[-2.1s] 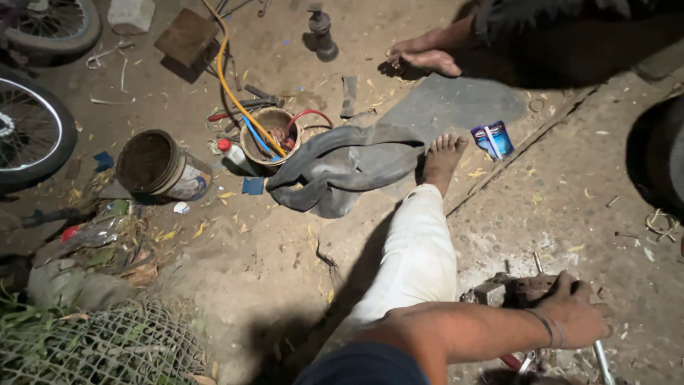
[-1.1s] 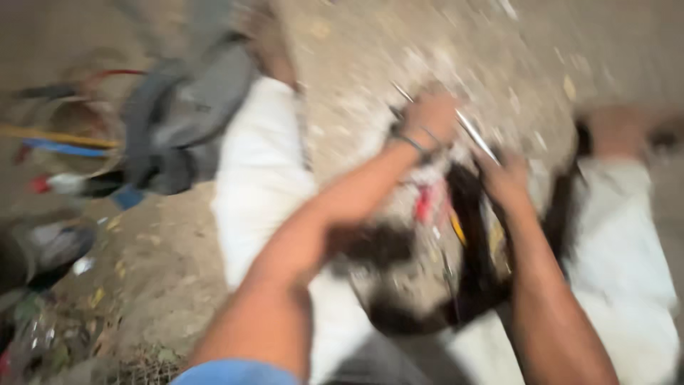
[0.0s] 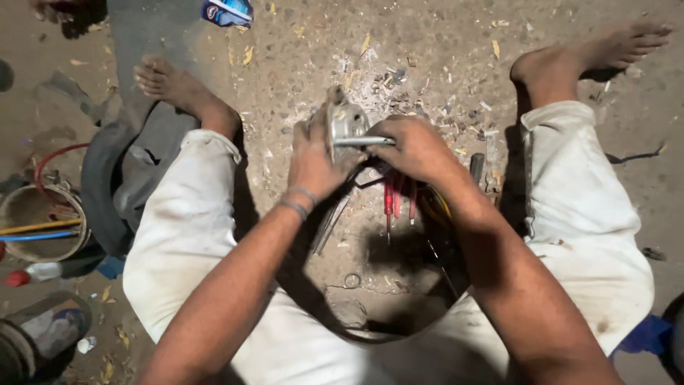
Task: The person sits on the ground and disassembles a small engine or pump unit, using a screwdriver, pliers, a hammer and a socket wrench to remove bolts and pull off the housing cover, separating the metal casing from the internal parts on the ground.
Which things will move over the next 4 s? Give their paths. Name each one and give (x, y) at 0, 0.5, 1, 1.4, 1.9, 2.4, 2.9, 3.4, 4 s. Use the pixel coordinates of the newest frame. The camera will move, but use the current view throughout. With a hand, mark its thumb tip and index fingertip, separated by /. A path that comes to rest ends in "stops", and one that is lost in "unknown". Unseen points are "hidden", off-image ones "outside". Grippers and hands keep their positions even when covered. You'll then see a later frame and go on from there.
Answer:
small metal motor unit with shaft: (344, 126) (350, 130) (352, 130) (355, 131) (358, 135) (361, 132) (363, 131) (365, 125) (366, 135)
silver tubular socket wrench: (363, 141) (377, 147) (380, 149) (390, 141) (400, 138) (409, 133) (409, 131) (410, 129) (413, 152)
red-handled screwdriver: (388, 204) (388, 204) (388, 204) (394, 196) (416, 172) (464, 148) (418, 140) (409, 166) (419, 213)
left hand: (359, 157)/(324, 101) (366, 161)/(332, 102) (372, 163)/(333, 101) (380, 152)/(348, 92) (391, 147)/(387, 135) (395, 144)/(392, 133) (400, 142)/(395, 132) (401, 139)/(396, 130) (402, 158)/(393, 147)
right hand: (376, 153)/(376, 140) (395, 153)/(387, 142) (390, 160)/(397, 144) (389, 200)/(409, 185) (425, 171)/(439, 163) (491, 151)/(524, 137) (440, 135)/(463, 123) (424, 184)/(438, 153) (420, 224)/(432, 193)

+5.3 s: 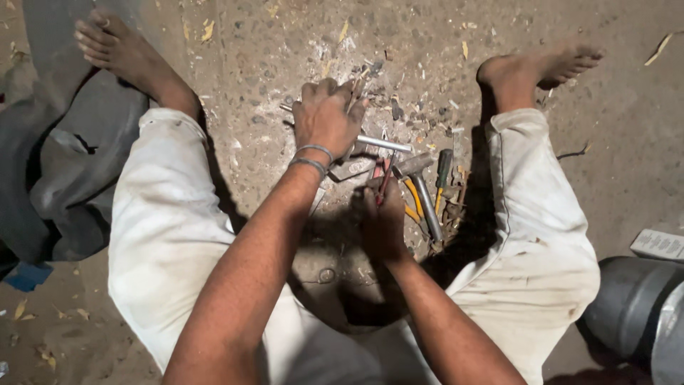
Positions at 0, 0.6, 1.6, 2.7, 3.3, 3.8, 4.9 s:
small metal motor unit with shaft: (344, 120) (333, 121) (335, 143) (343, 127) (345, 119) stops
silver tubular socket wrench: (383, 143) (383, 143) (383, 143) (383, 143) (383, 143) (383, 143) (362, 155)
red-handled screwdriver: (382, 192) hidden hidden (363, 233) (368, 188) (368, 201) (368, 201)
left hand: (364, 105)/(351, 88) (318, 80)/(318, 81) (362, 117)/(353, 98) (372, 104)/(362, 98) (344, 70)/(358, 66) (350, 72)/(359, 66) (337, 60)/(353, 71)
right hand: (366, 191)/(367, 191) (372, 161)/(383, 151) (384, 120)/(396, 108) (389, 213)/(383, 210) (375, 177)/(382, 172) (398, 157)/(408, 145) (370, 166)/(366, 181)

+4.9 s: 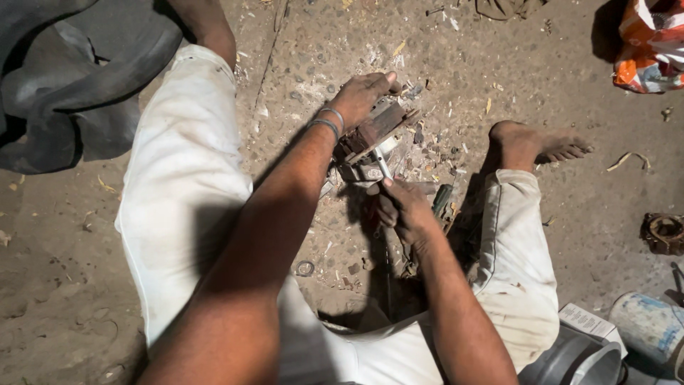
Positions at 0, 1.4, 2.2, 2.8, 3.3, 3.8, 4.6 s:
small metal motor unit with shaft: (376, 130) (370, 131) (365, 122) (380, 110) stops
silver tubular socket wrench: (384, 168) (371, 160) (359, 153) (379, 138) (381, 141) stops
left hand: (395, 74)/(399, 90) (382, 95)/(388, 96) (349, 158)/(335, 132) (369, 128)/(365, 120) (367, 145)/(364, 123) (364, 143)/(361, 124) (364, 135)/(361, 122)
right hand: (387, 181)/(377, 193) (380, 170)/(374, 186) (374, 163)/(364, 179) (367, 134)/(362, 142) (377, 145)/(377, 147) (377, 152)/(381, 147) (376, 154)/(370, 161)

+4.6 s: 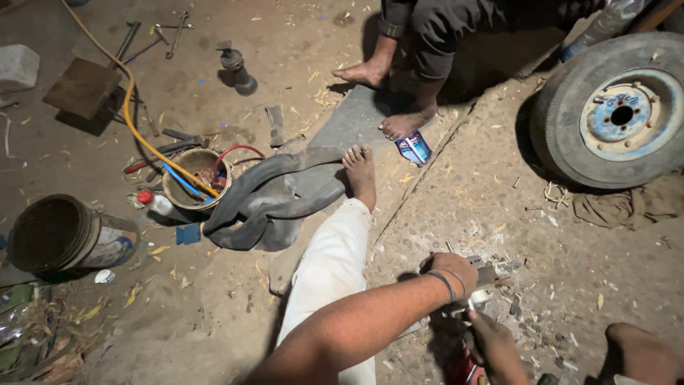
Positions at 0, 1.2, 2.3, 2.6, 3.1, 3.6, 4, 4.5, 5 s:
small metal motor unit with shaft: (478, 280) (481, 283) (481, 284) (481, 280) (480, 280) (480, 279) (471, 285) (470, 288) (474, 305)
silver tubular socket wrench: (472, 308) (474, 314) (477, 314) (475, 315) (472, 310) (469, 304) (467, 316) (470, 324) (494, 320)
left hand: (460, 294)/(459, 284) (464, 298)/(462, 283) (460, 293)/(459, 284) (464, 289)/(462, 280) (464, 290)/(463, 282) (459, 295)/(459, 280) (457, 291)/(452, 284) (442, 289)/(441, 280) (510, 297)/(486, 296)
right hand: (469, 317)/(463, 322) (473, 317)/(473, 314) (474, 321)/(482, 317) (468, 315)/(478, 313) (471, 314)/(474, 311) (466, 308)/(466, 300) (459, 320)/(467, 320) (465, 328)/(471, 326) (496, 334)/(508, 314)

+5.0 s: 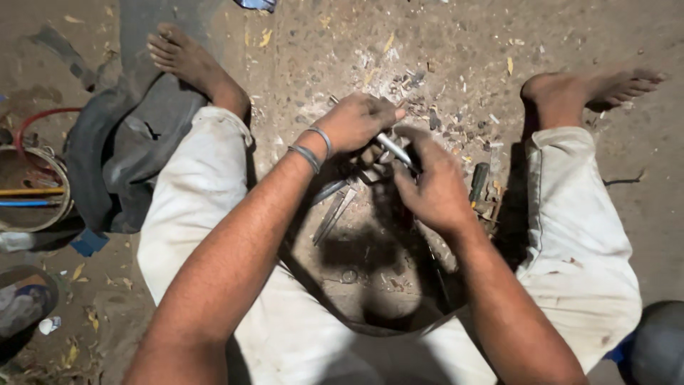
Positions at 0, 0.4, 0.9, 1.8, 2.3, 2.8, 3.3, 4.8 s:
small metal motor unit with shaft: (374, 144) (383, 135) (380, 132) (365, 124) (365, 125) (363, 125) (363, 125) (359, 119)
silver tubular socket wrench: (395, 150) (409, 146) (405, 136) (386, 158) (382, 176) (366, 184) (365, 187) (460, 91)
left hand: (403, 115)/(384, 128) (411, 114)/(401, 132) (395, 99)/(387, 118) (352, 121)/(337, 117) (363, 111)/(346, 110) (354, 111)/(347, 115) (343, 97)/(333, 102) (439, 114)/(438, 110)
right hand: (399, 165)/(404, 137) (429, 142)/(434, 133) (418, 148)/(425, 136) (382, 166)/(391, 161) (382, 186)/(393, 182) (379, 190)/(391, 183) (377, 189)/(389, 180) (473, 86)/(479, 78)

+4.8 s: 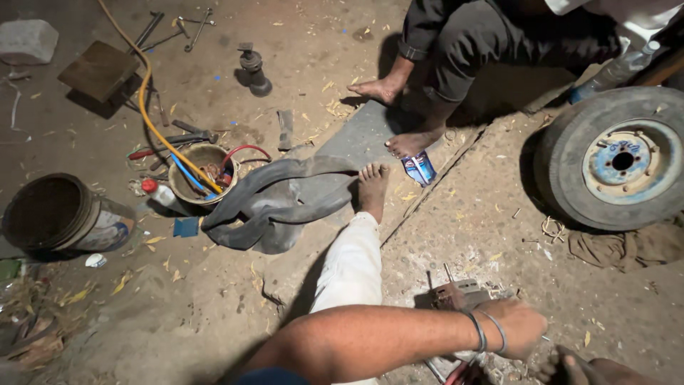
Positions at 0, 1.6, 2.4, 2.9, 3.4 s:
silver tubular socket wrench: (547, 339) hidden (561, 362) (565, 374) (546, 372)
left hand: (528, 345)/(526, 341) (544, 358)/(542, 352) (551, 369)/(560, 359) (558, 374)/(562, 370) outside/(562, 384)
right hand: (557, 342)/(563, 340) (561, 344)/(569, 343) (576, 374)/(583, 378) (583, 365)/(586, 364) (563, 383)/(553, 374)

